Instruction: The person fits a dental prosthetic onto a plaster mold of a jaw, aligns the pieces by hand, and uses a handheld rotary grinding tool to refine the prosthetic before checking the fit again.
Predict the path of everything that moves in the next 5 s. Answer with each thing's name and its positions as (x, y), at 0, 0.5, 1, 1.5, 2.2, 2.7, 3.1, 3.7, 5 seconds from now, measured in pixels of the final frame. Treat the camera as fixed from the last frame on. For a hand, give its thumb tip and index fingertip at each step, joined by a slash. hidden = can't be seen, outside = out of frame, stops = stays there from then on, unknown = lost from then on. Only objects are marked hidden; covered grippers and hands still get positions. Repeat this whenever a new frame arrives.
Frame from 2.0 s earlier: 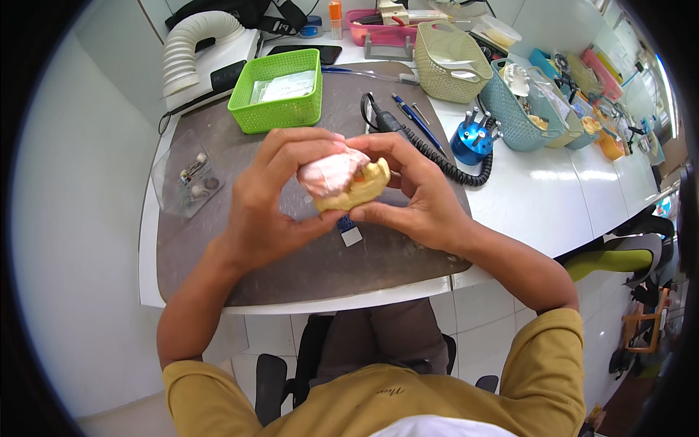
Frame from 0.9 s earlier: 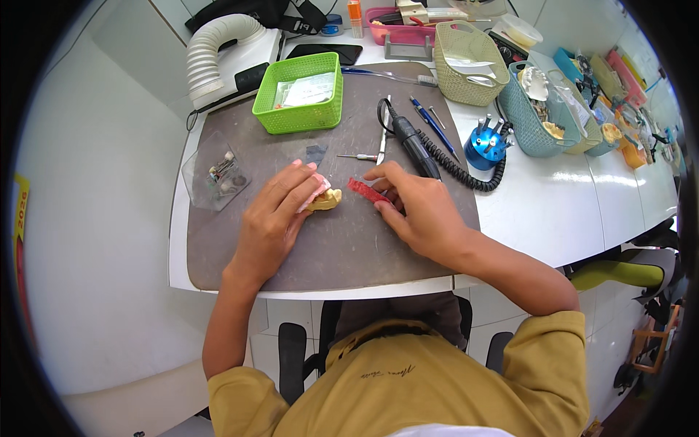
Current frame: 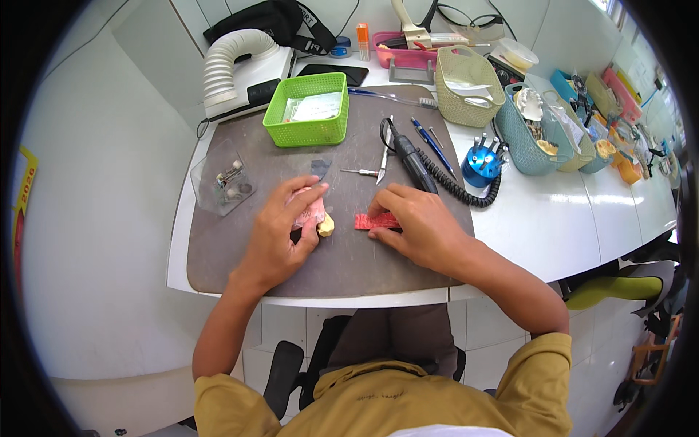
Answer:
red and blue articulating paper strip: (377, 222) (357, 233) (340, 229) (333, 225) (352, 228) (369, 227) (358, 227) (342, 237) (345, 237)
left hand: (310, 218)/(323, 188) (308, 225)/(328, 197) (305, 231)/(325, 194) (307, 232)/(323, 196) (310, 234)/(324, 196) (307, 231)/(324, 197) (304, 234)/(324, 197) stops
right hand: (376, 229)/(382, 214) (358, 223)/(356, 228) (343, 221)/(340, 224) (341, 220)/(340, 222) (372, 233)/(360, 226) (373, 230)/(370, 221) (349, 220)/(349, 222) (331, 228)/(330, 227) (333, 225)/(334, 229)

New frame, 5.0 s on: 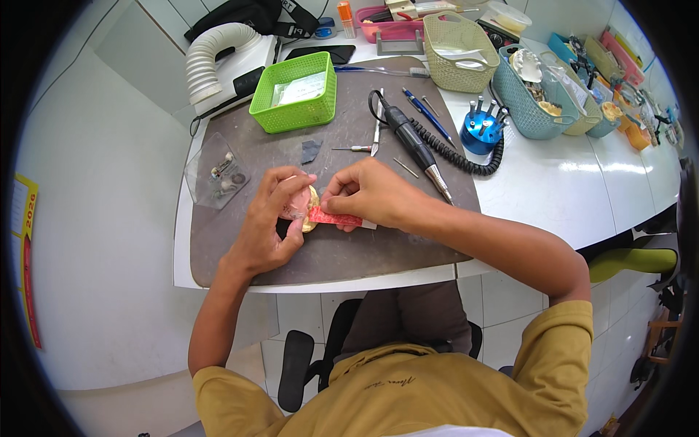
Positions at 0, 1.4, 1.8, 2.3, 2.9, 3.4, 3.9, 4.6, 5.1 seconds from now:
red and blue articulating paper strip: (340, 219) (339, 216) (336, 215) (333, 215) (332, 219) (328, 217) (314, 217) (326, 220) (318, 215)
right hand: (329, 207)/(330, 211) (326, 201)/(330, 206) (325, 201)/(327, 205) (322, 203)/(323, 208) (319, 208)/(322, 211) (315, 205)/(319, 208) (316, 208)/(319, 193) (312, 203)/(326, 176) (304, 231)/(308, 162)

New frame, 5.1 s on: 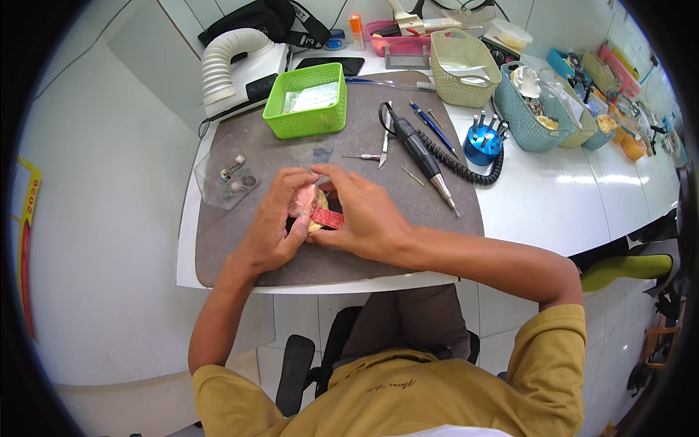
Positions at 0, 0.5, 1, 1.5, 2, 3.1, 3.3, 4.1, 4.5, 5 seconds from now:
pink plaster jaw mold: (305, 201) (343, 141) (349, 142) (347, 144) (350, 144) (345, 150) stops
yellow plaster jaw mold: (320, 210) (366, 153) (372, 148) (372, 147) (374, 149) (370, 153) stops
red and blue articulating paper strip: (329, 219) (383, 162) (387, 166) (382, 189) (377, 196) (384, 169) (373, 173) (361, 209) stops
left hand: (308, 217)/(313, 176) (344, 148)/(351, 112) (350, 167)/(337, 118) (351, 173)/(335, 124) (349, 172)/(338, 126) (351, 168)/(340, 131) (353, 170)/(342, 134) (343, 171)/(338, 130) stops
right hand: (315, 234)/(321, 167) (350, 190)/(365, 129) (364, 192)/(371, 116) (401, 136)/(373, 116) (377, 165)/(379, 119) (378, 163)/(371, 133) (378, 166)/(373, 137) (375, 171)/(377, 135) (373, 173)/(378, 135) (374, 176)/(371, 134)

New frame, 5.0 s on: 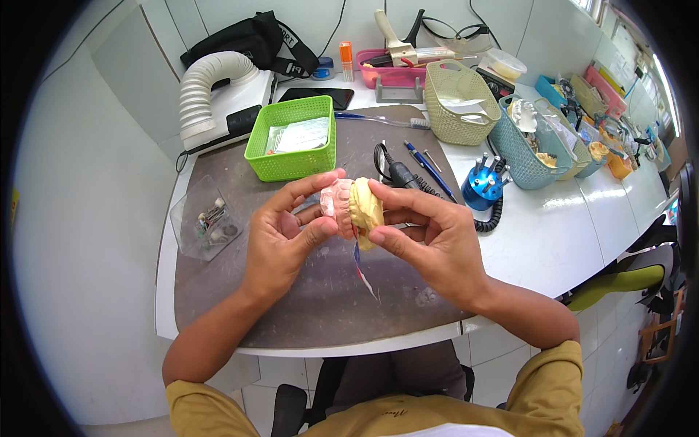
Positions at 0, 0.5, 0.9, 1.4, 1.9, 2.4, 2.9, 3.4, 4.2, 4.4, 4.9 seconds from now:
pink plaster jaw mold: (337, 205) (338, 209) (338, 211) (337, 213) (340, 210) (338, 219) (337, 219) (338, 215) (337, 222) stops
yellow plaster jaw mold: (366, 211) (367, 214) (367, 214) (367, 215) (363, 211) (361, 219) (360, 220) (361, 217) (360, 223) stops
red and blue articulating paper strip: (362, 269) (356, 273) (359, 277) (361, 280) (374, 243) (368, 261) (366, 259) (367, 254) (365, 268) (367, 273) (368, 276)
left hand: (336, 227)/(333, 177) (334, 225)/(339, 182) (336, 234)/(337, 184) (338, 234)/(337, 183) (344, 219)/(342, 188) (345, 231)/(343, 197) (343, 230)/(344, 195) (346, 237)/(343, 189) (346, 249)/(344, 195) stops
right hand: (374, 235)/(369, 185) (375, 238)/(370, 187) (375, 239)/(370, 187) (374, 239)/(369, 190) (373, 227)/(364, 190) (371, 234)/(362, 197) stops

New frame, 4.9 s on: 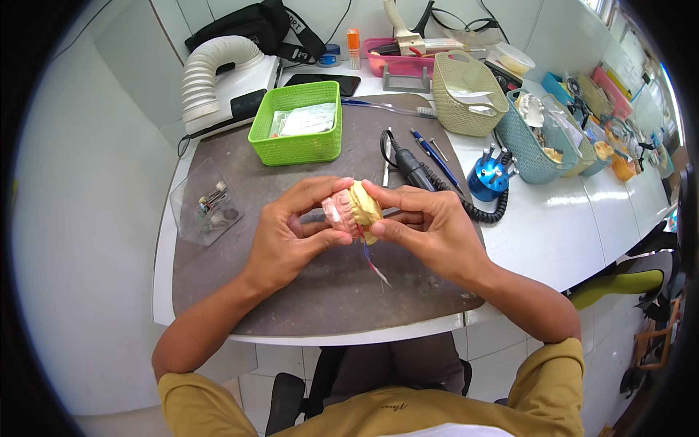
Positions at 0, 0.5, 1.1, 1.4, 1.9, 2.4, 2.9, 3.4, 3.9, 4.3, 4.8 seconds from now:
pink plaster jaw mold: (340, 212) (339, 218) (304, 176) (301, 195) (296, 199) stops
yellow plaster jaw mold: (365, 209) (366, 211) (382, 182) (383, 183) (386, 206) (416, 279) (412, 281) (388, 267) stops
red and blue articulating paper strip: (371, 263) (374, 275) (347, 231) stops
small tooth-colored dental crown: hidden hidden hidden (383, 198) (380, 224) (396, 283) (397, 284) (363, 283) (363, 286) (366, 297) (378, 300)
black handheld rotary grinder: (414, 170) (414, 170) (414, 170) (414, 170) (414, 170) (414, 170) (414, 170) (424, 187) (456, 168) (475, 370) (456, 376)
left hand: (347, 238)/(348, 181) (349, 245)/(349, 185) (318, 201)/(307, 153) (302, 215)/(311, 170) (315, 222)/(312, 169) (394, 297)/(393, 275) (393, 288)/(392, 277) (363, 292)/(360, 268) (360, 294)/(362, 268) (358, 304)/(357, 288) (371, 307)/(363, 297)
right hand: (374, 230)/(363, 185) (377, 236)/(366, 188) (391, 191)/(387, 159) (392, 191)/(382, 160) (392, 227)/(380, 168) (417, 294)/(424, 251) (411, 300)/(421, 250) (421, 222)/(458, 212) (451, 212)/(466, 225) (412, 340)/(432, 297) (391, 333)/(419, 317)

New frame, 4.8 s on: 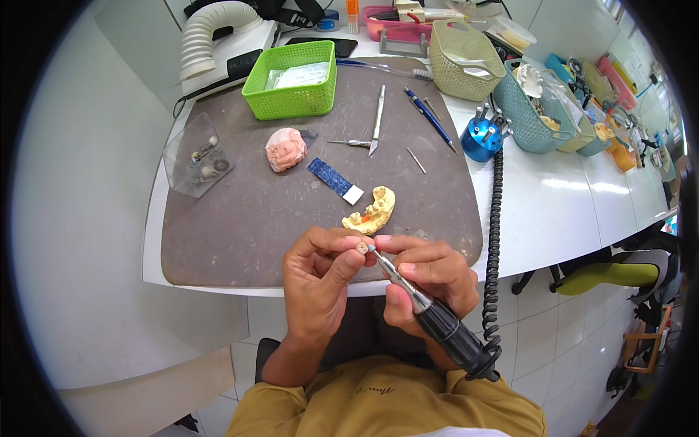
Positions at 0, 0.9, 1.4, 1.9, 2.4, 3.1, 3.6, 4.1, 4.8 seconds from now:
black handheld rotary grinder: (439, 320) (435, 315) (424, 313) (419, 310) (422, 309) (423, 309) (424, 307) stops
left hand: (354, 255)/(346, 244) (359, 255)/(354, 238) (360, 262)/(348, 254) (361, 262)/(349, 254) (360, 264)/(351, 254) (360, 264)/(350, 257) (361, 265)/(348, 259) unknown

